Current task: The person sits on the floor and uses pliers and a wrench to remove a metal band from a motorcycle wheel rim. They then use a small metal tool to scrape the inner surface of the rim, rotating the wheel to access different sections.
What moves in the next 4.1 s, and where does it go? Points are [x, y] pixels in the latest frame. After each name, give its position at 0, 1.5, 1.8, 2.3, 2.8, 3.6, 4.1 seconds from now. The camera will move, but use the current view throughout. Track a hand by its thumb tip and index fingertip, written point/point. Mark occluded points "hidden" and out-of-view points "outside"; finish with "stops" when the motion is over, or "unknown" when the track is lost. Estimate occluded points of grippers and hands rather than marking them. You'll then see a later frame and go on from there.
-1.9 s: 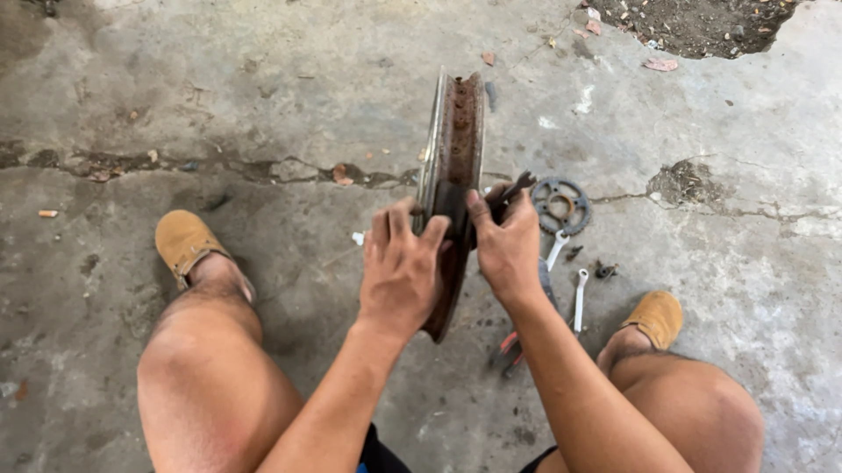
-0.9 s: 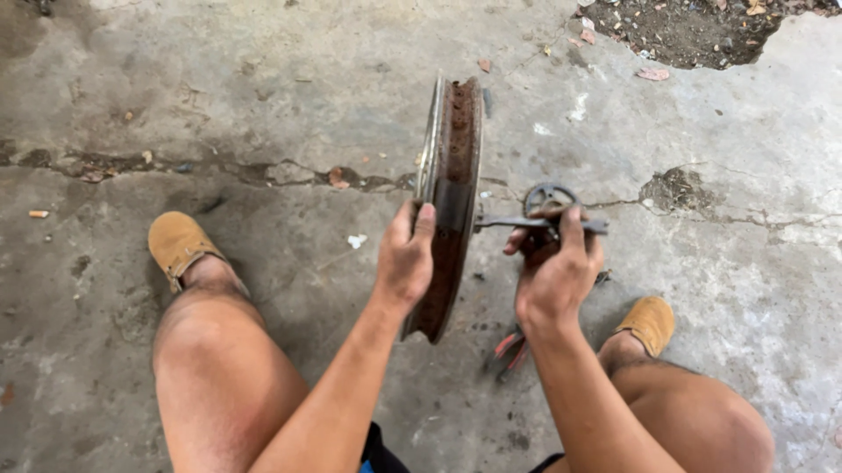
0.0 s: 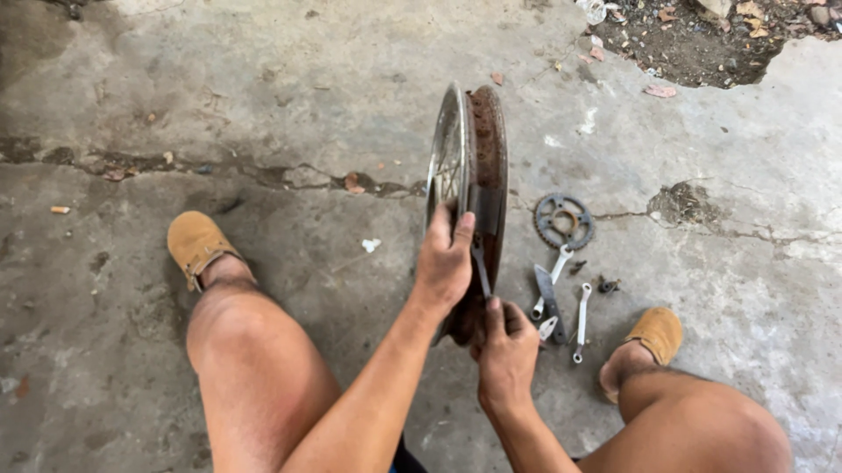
rusty spoked motorcycle wheel: [467, 210] [462, 212] [461, 207] [462, 209] [461, 210] [466, 211] [458, 229]
small dark metal wrench: [485, 285] [490, 268] [485, 263] [492, 269] [523, 264] [485, 261] [380, 315]
left hand: [467, 220]/[463, 203] [471, 225]/[471, 219] [469, 220]/[471, 211] [471, 222]/[469, 212] [445, 228]/[464, 241] [462, 285]/[468, 275] [382, 357]/[398, 355]
right hand: [497, 303]/[479, 313] [489, 276]/[478, 290] [487, 277]/[473, 284] [476, 278]/[477, 276] [504, 269]/[517, 250] [470, 268]/[467, 261] [372, 325]/[370, 329]

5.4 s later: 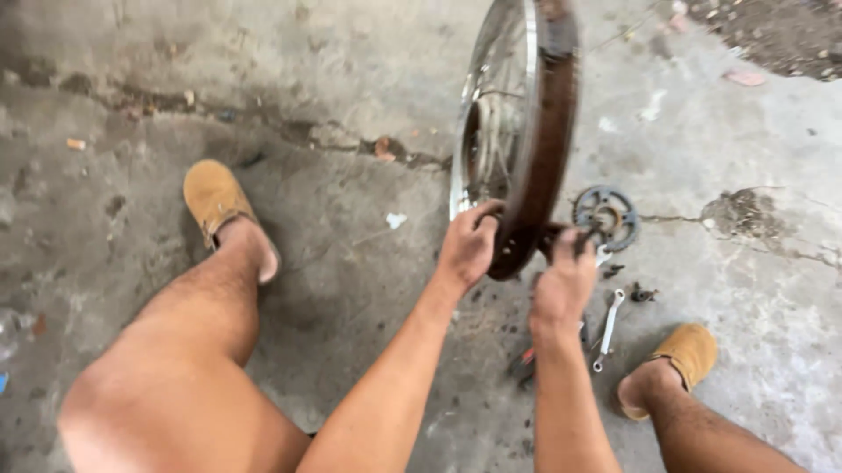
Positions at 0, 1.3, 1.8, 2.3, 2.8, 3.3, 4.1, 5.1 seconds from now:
rusty spoked motorcycle wheel: [516, 131] [596, 241] [581, 228] [579, 229] [582, 230] [581, 232] [577, 228] [587, 233]
small dark metal wrench: [559, 239] [657, 223] [631, 210] [628, 251] [647, 229] [628, 254] [627, 265] [633, 259]
left hand: [489, 222]/[512, 209] [641, 177]/[604, 196] [619, 171]/[581, 186] [607, 180]/[571, 220] [595, 195]/[561, 239] [597, 194]/[563, 236] [594, 198]/[558, 242] [604, 202]/[564, 247]
right hand: [578, 233]/[568, 229] [650, 223]/[621, 225] [642, 221]/[624, 207] [613, 252]/[603, 230] [627, 240]/[619, 222] [606, 256]/[602, 233] [599, 254]/[603, 236] [615, 262]/[607, 237]

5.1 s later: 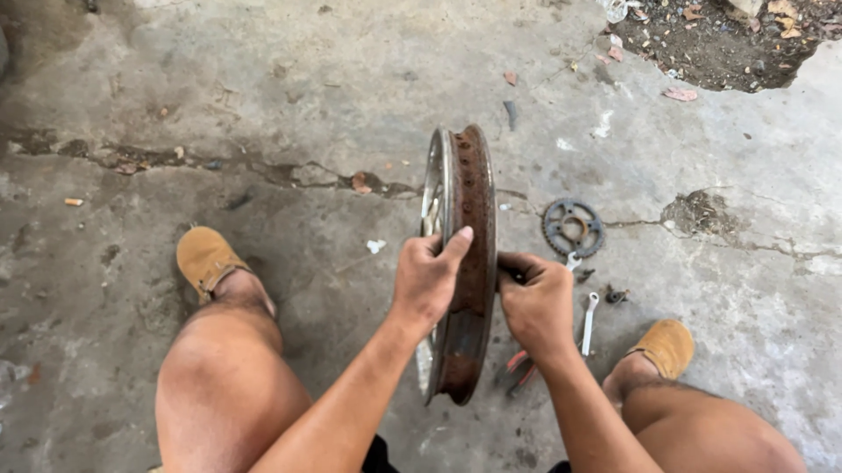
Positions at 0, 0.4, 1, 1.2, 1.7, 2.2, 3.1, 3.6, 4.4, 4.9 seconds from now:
small dark metal wrench: [510, 273] [512, 249] [514, 275] [510, 277] [528, 245] [524, 262] [493, 270] [494, 269] [492, 269] [520, 256]
left hand: [466, 234]/[448, 277] [465, 235]/[450, 278] [459, 231]/[447, 275] [454, 232]/[450, 277] [467, 242]/[466, 283] [457, 240]/[458, 281] [462, 248]/[450, 229] [466, 242]/[457, 232] [471, 244]/[463, 252] [466, 244]/[462, 260]
right hand: [498, 279]/[485, 260] [503, 253]/[493, 245] [496, 275]/[495, 261] [493, 283]/[489, 266] [507, 257]/[503, 245] [503, 268]/[498, 252] [497, 280]/[504, 284] [502, 294]/[497, 281] [496, 287]/[499, 286] [493, 277]/[501, 262]

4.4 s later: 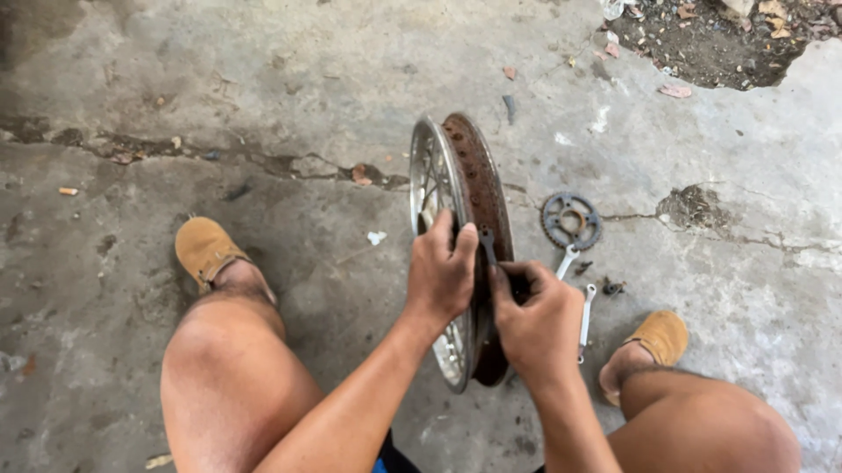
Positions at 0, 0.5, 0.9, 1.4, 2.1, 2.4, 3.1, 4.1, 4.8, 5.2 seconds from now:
small dark metal wrench: [492, 256] [520, 243] [505, 236] [524, 232] [540, 237] [540, 233] [527, 263] [525, 250] [524, 266] [524, 275]
left hand: [472, 231]/[464, 240] [467, 231]/[463, 248] [466, 221]/[471, 251] [452, 239]/[465, 251] [467, 244]/[472, 251] [459, 246]/[465, 253] [465, 275]/[478, 256] [478, 256]/[478, 246] [473, 241]/[477, 230] [474, 238]/[478, 222]
right hand: [496, 274]/[500, 273] [493, 264]/[502, 250] [491, 249]/[491, 235] [495, 228]/[485, 209] [511, 231]/[495, 227] [514, 227]/[497, 231] [515, 269]/[503, 254] [508, 254]/[505, 244] [505, 275]/[510, 258] [507, 281]/[505, 264]

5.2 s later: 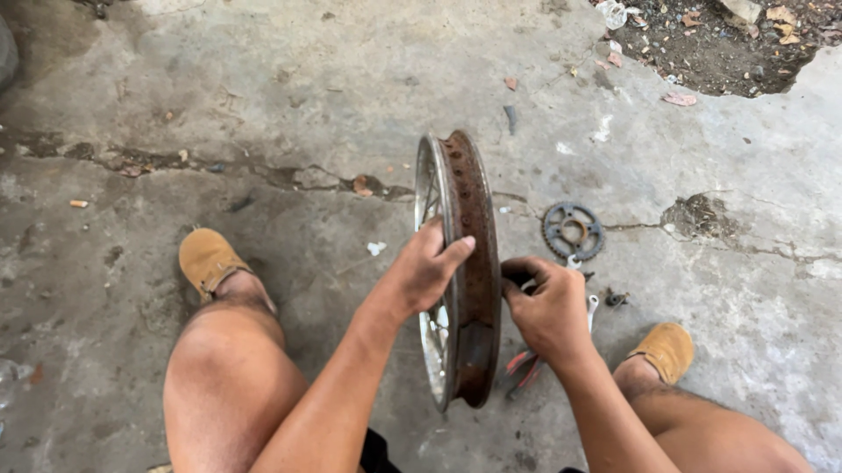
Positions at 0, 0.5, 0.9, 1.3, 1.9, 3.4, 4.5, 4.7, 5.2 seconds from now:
small dark metal wrench: [520, 282] [519, 269] [520, 265] [515, 277] [516, 284] [516, 288] [522, 250] [523, 253] [517, 293]
left hand: [470, 246]/[474, 230] [466, 258]/[463, 242] [473, 275]/[471, 246] [470, 257]/[467, 245] [472, 258]/[469, 248] stops
right hand: [503, 289]/[501, 272] [503, 282]/[496, 266] [499, 277]/[497, 259] [495, 279]/[495, 263] [496, 289]/[497, 266] [501, 287]/[494, 269] [501, 254]/[499, 244] [505, 261]/[504, 248] [497, 289]/[494, 276]

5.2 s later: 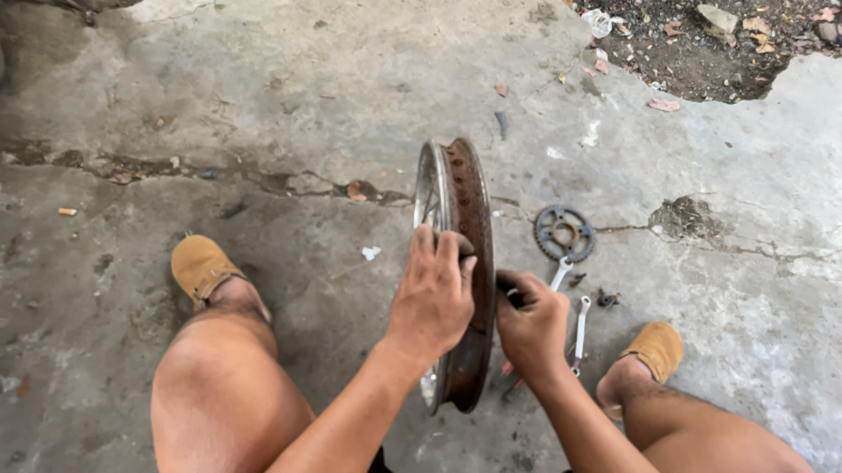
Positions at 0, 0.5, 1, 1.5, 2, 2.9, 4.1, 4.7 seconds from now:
small dark metal wrench: [513, 294] [522, 260] [514, 300] [514, 296] [519, 279] [525, 261] [518, 263] [510, 292]
right hand: [494, 291]/[490, 278] [506, 268]/[501, 255] [499, 301]/[494, 288] [487, 292]/[493, 284] [499, 288]/[497, 274] [505, 268]/[504, 256] [501, 280]/[493, 268] [478, 296]/[483, 278]

